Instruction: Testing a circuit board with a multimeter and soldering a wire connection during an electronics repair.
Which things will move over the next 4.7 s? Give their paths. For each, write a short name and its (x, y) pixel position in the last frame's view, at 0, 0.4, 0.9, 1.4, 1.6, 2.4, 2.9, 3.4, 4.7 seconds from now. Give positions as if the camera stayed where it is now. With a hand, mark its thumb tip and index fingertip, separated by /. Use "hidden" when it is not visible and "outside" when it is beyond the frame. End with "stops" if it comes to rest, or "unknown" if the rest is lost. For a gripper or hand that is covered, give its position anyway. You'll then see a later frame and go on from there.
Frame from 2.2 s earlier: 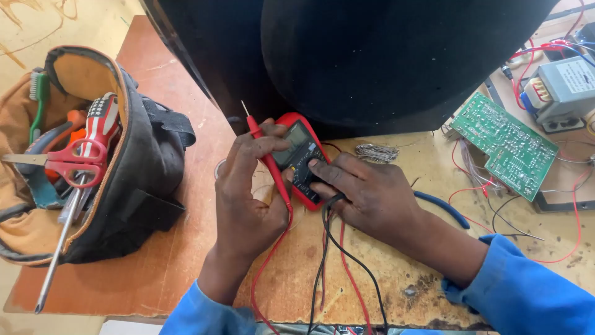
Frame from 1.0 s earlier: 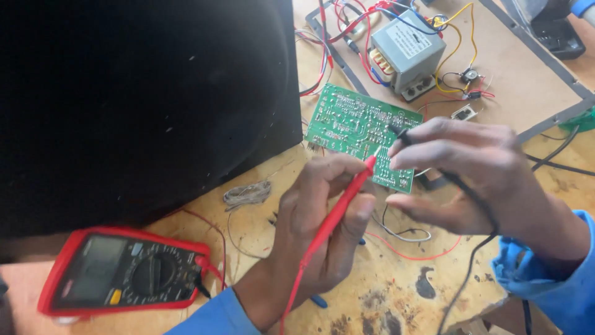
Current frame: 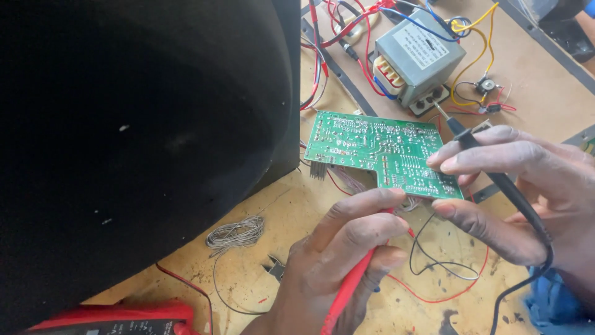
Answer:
red multimeter probe: (355, 274) (338, 258) (330, 229) (336, 229) (335, 230) (334, 228) (337, 229) (338, 228) (351, 238)
black multimeter probe: (497, 178) (485, 183) (474, 190) (473, 189) (475, 190) (507, 190) (503, 203) (504, 200) (506, 198)
left hand: (392, 246)/(406, 235) (388, 238)/(398, 222) (376, 219)/(381, 209) (377, 216)/(383, 203) (377, 217)/(385, 207) (378, 217)/(385, 203) (380, 219)/(386, 208) (380, 220)/(387, 209) (385, 225)/(394, 212)
right hand: (436, 209)/(446, 163) (428, 219)/(440, 172) (424, 228)/(431, 182) (423, 224)/(430, 184) (432, 246)/(430, 181) (499, 206)/(458, 180) (480, 221)/(444, 193) (476, 215)/(442, 190) (470, 215)/(429, 189)

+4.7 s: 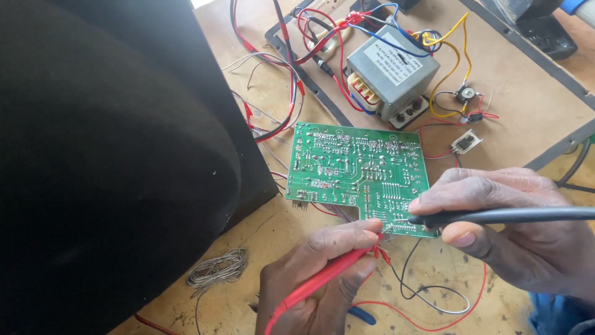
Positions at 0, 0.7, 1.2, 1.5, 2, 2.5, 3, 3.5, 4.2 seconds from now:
red multimeter probe: (331, 271) (329, 276) (324, 267) (322, 267) (310, 267) (299, 264) (291, 262) (321, 277) (325, 278)
black multimeter probe: (493, 216) (491, 220) (483, 219) (489, 219) (503, 173) (480, 153) (468, 167) (439, 165) (433, 169)
green circuit board: (361, 172) (361, 172) (359, 172) (360, 172) (363, 169) (356, 161) (353, 167) stops
left hand: (366, 255)/(377, 238) (368, 261)/(376, 249) (366, 258)/(370, 246) (368, 256)/(372, 244) (354, 268)/(356, 242) (345, 257)/(351, 237) (332, 252)/(343, 235) (361, 262)/(371, 252) (370, 264)/(374, 254)
right hand: (457, 237)/(413, 207) (449, 244)/(410, 214) (434, 240)/(404, 222) (441, 237)/(408, 221) (465, 191)/(414, 171) (473, 165)/(421, 155) (455, 180)/(410, 178) (408, 187)/(381, 198) (401, 194)/(379, 207)

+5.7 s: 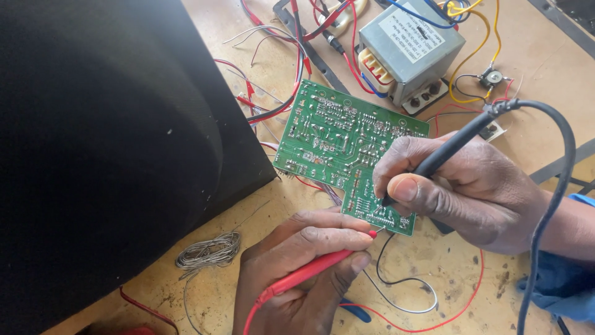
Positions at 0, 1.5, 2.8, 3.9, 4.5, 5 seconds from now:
right hand: (399, 186)/(380, 200) (400, 197)/(376, 203) stops

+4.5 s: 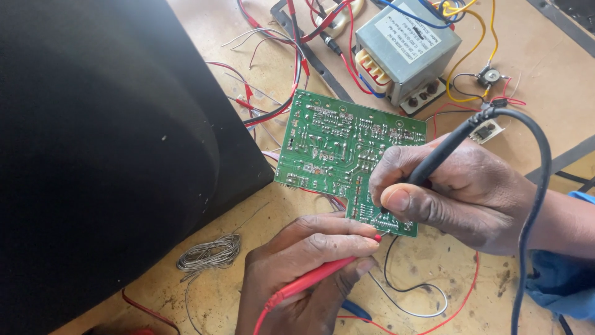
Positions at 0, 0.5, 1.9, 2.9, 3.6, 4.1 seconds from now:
red multimeter probe: (324, 270) (324, 270) (323, 270) (307, 271) (326, 269) (326, 271)
black multimeter probe: (431, 162) (431, 162) (432, 162) (435, 150) (431, 164) (430, 166)
left hand: (367, 257)/(377, 250) (368, 257)/(377, 250) (362, 262)/(376, 252) (339, 266)/(364, 249) (366, 261)/(378, 249) (372, 261)/(379, 251)
right hand: (393, 200)/(378, 208) (394, 199)/(381, 209) (397, 198)/(379, 205) (396, 184)/(383, 201) (397, 198)/(381, 206) (398, 198)/(380, 207)

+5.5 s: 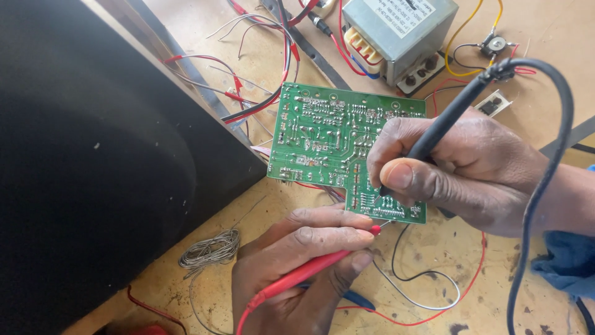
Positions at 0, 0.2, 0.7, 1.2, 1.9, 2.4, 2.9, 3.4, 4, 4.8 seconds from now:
red multimeter probe: (314, 266) (296, 261) (282, 259) (280, 257) (288, 255) (296, 254) stops
black multimeter probe: (432, 135) (474, 113) (485, 147) (480, 154) (484, 185) (478, 191) (478, 181) (478, 174) (486, 176) (495, 193)
green circuit board: (348, 144) (351, 146) (334, 159) (339, 157) (340, 151) (346, 151) stops
left hand: (370, 253)/(371, 239) (353, 247)/(356, 240) (339, 248)/(342, 237) (336, 245)/(340, 238) (340, 246)/(344, 239) (349, 244)/(349, 238) (346, 241)/(348, 231) (348, 238)/(349, 233) (349, 240)/(348, 231) (349, 244)/(348, 235)
right hand: (394, 175)/(375, 188) (426, 144)/(379, 144) (445, 165)/(401, 154) (428, 178)/(394, 164) (405, 205)/(388, 190) (407, 206)/(384, 196) (403, 198)/(374, 192) (409, 192)/(379, 188) (408, 189)/(387, 184) (416, 203)/(398, 190)

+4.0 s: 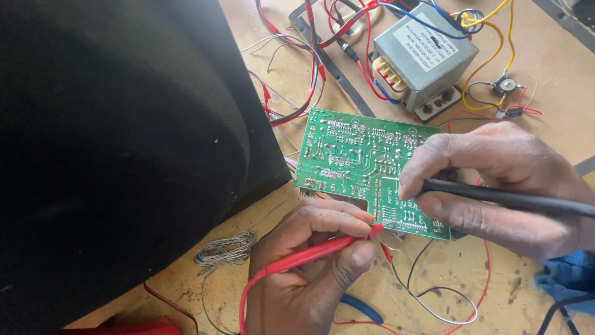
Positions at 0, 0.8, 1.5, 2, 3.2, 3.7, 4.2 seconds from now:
red multimeter probe: (320, 251) (320, 252) (322, 252) (318, 251) (304, 247) stops
black multimeter probe: (497, 196) (506, 212) (510, 184) (507, 146) (534, 123) (528, 133) (518, 172)
left hand: (373, 243)/(369, 236) (373, 247)/(370, 240) (374, 251)/(373, 242) (368, 244)/(369, 238) (356, 243)/(353, 227) (357, 242)/(352, 232) (355, 241)/(358, 236)
right hand: (426, 202)/(404, 197) (433, 216)/(416, 203) (443, 203)/(399, 174) (462, 191)/(423, 203) (559, 132)/(497, 114) (558, 135)/(491, 125) (489, 190)/(432, 177)

